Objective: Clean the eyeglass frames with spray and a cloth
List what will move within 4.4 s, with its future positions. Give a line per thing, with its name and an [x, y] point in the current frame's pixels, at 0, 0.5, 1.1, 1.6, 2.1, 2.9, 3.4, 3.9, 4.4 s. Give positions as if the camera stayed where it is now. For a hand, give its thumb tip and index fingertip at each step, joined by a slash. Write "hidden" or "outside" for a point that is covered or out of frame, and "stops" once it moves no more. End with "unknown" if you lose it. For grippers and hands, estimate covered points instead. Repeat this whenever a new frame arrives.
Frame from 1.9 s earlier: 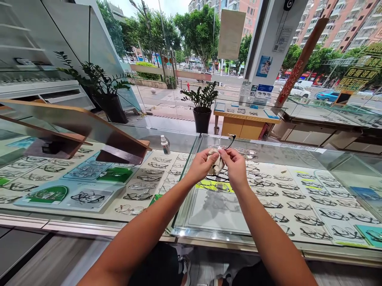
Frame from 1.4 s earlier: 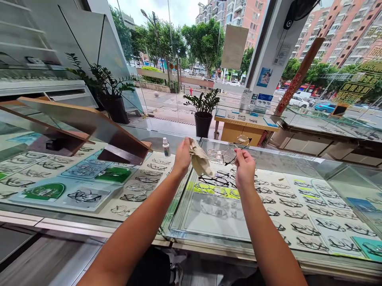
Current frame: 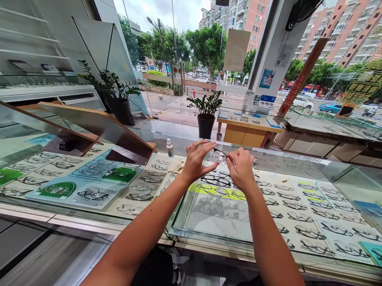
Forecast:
black-rimmed eyeglasses: [221, 156] [225, 156] [240, 106] [240, 113] [241, 114] [241, 113] [242, 114] [239, 115] [235, 115]
left hand: [217, 162]/[216, 146] [218, 159]/[213, 145] [228, 115]/[215, 94] [226, 123]/[214, 99] [230, 122]/[208, 100] [230, 122]/[209, 100] [231, 121]/[211, 103] [233, 122]/[209, 101] [231, 122]/[204, 99]
right hand: [229, 158]/[226, 161] [230, 156]/[233, 149] [255, 121]/[270, 104] [255, 130]/[270, 109] [257, 129]/[271, 111] [256, 126]/[270, 107] [256, 125]/[273, 107] [254, 127]/[268, 110] [250, 128]/[262, 110]

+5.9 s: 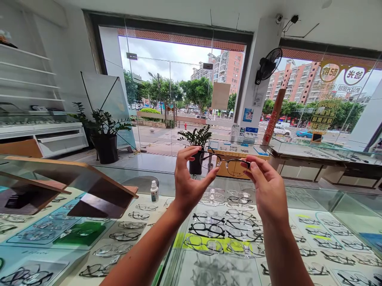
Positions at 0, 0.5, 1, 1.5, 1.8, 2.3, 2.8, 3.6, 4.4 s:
black-rimmed eyeglasses: [224, 161] [228, 171] [229, 176] [228, 178] [229, 172] [224, 170] [219, 180] [213, 164] [207, 156]
left hand: [217, 170]/[199, 150] [222, 176]/[215, 156] [224, 181]/[222, 160] [225, 184]/[219, 155] [225, 177]/[214, 155] [228, 174]/[224, 177] [220, 181]/[218, 184] [213, 160]/[208, 164] [210, 157]/[204, 163]
right hand: [251, 162]/[246, 158] [235, 173]/[234, 172] [234, 180]/[234, 182] [230, 181]/[233, 187] [231, 175]/[232, 179] [227, 175]/[221, 173] [235, 169]/[240, 182] [219, 174]/[224, 186] [212, 172]/[210, 185]

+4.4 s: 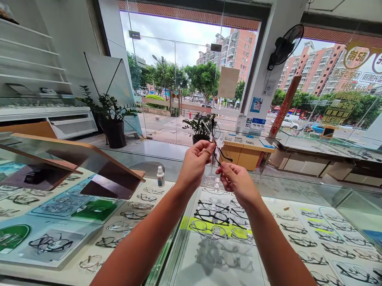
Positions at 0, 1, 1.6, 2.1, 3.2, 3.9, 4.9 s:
black-rimmed eyeglasses: [216, 143] [220, 176] [214, 177] [217, 179] [229, 185] [223, 183] [223, 183]
left hand: [220, 144]/[212, 150] [222, 177]/[212, 178] [222, 180]/[212, 180] [223, 179]/[214, 180] [217, 195]/[217, 196] [217, 187]/[217, 189] [235, 160]/[231, 161]
right hand: [221, 161]/[218, 174] [232, 173]/[229, 156] [229, 173]/[228, 159] [230, 173]/[229, 159] [243, 169]/[237, 162] [244, 172]/[236, 165] [237, 163]/[236, 167]

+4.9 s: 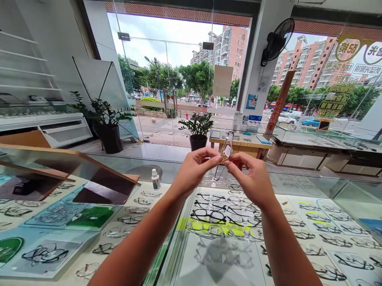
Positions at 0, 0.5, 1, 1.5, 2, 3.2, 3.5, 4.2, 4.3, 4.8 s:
thin light metal eyeglasses: [226, 153] [225, 153] [225, 151] [231, 152] [215, 157] [223, 154] [229, 153] [225, 158] [227, 165] [237, 179]
small spray bottle: [155, 180] [155, 180] [155, 180] [155, 180] [155, 180] [155, 180] [155, 180] [155, 176] [161, 172] [201, 183]
left hand: [224, 159]/[220, 160] [224, 161]/[223, 161] [220, 161]/[218, 164] [228, 164]/[226, 167] [214, 150]/[211, 151] [223, 163]/[225, 165] [176, 154]/[172, 144] [162, 174]/[161, 171] [165, 171]/[165, 167] [207, 180]/[207, 173]
right hand: [227, 162]/[226, 165] [229, 160]/[227, 162] [262, 146]/[261, 143] [232, 155]/[234, 151] [244, 157]/[240, 153] [220, 165]/[218, 162] [227, 162]/[225, 162] [224, 170]/[221, 167] [224, 178]/[222, 174] [232, 189]/[228, 186]

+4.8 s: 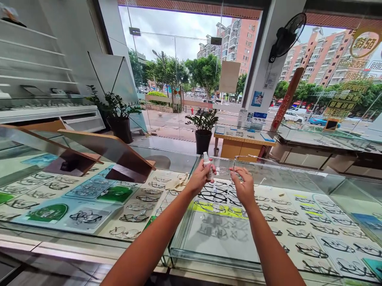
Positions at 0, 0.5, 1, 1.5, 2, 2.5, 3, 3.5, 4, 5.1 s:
thin light metal eyeglasses: [236, 166] [228, 172] [220, 176] [228, 169] [229, 170] [228, 170] [227, 171] [228, 170] [226, 171] [224, 172]
beige cleaning cloth: [178, 184] [178, 184] [178, 184] [178, 184] [178, 184] [178, 184] [178, 184] [184, 183] [185, 176] [191, 171]
small spray bottle: [208, 167] [206, 176] [207, 179] [213, 183] [189, 162] [174, 164] [173, 165] stops
left hand: [212, 165]/[212, 160] [207, 166]/[207, 183] [213, 172]/[207, 185] [219, 178]/[210, 192] [195, 159]/[194, 165] [178, 167]/[177, 165] [177, 165]/[171, 158] [182, 187]/[182, 178] [183, 168]/[182, 172] [194, 172]/[190, 164]
right hand: [232, 173]/[229, 171] [225, 177]/[220, 180] [217, 182]/[212, 189] [227, 174]/[221, 177] [229, 174]/[223, 176] [230, 174]/[224, 176] [229, 175]/[223, 176] [229, 174]/[224, 176] [228, 174]/[223, 177] [225, 176]/[219, 179]

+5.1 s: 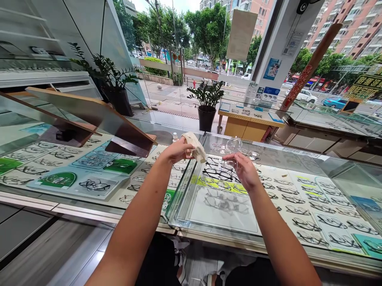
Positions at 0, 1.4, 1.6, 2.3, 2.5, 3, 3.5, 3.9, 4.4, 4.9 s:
thin light metal eyeglasses: [233, 151] [232, 154] [233, 154] [232, 155] [230, 154] [233, 154] [236, 152] [230, 154] [220, 160] [218, 159]
beige cleaning cloth: [195, 148] [172, 197] [177, 186] [177, 180] [175, 184] hidden [233, 175] [230, 162] [214, 155] [213, 161]
left hand: [198, 149]/[193, 140] [178, 160]/[177, 168] [180, 172]/[183, 175] [176, 179]/[174, 182] [172, 161]/[176, 158] [191, 127]/[191, 132] [215, 136]/[215, 137] [219, 144]/[217, 147] [217, 149]/[206, 144] [220, 151]/[213, 156]
right hand: [234, 155]/[227, 158] [232, 158]/[225, 162] [231, 159]/[225, 162] [230, 159]/[224, 163] [230, 159]/[224, 163] [232, 159]/[225, 162] [235, 156]/[229, 159] [231, 158]/[225, 163] [221, 165]/[216, 172] [220, 166]/[215, 171]

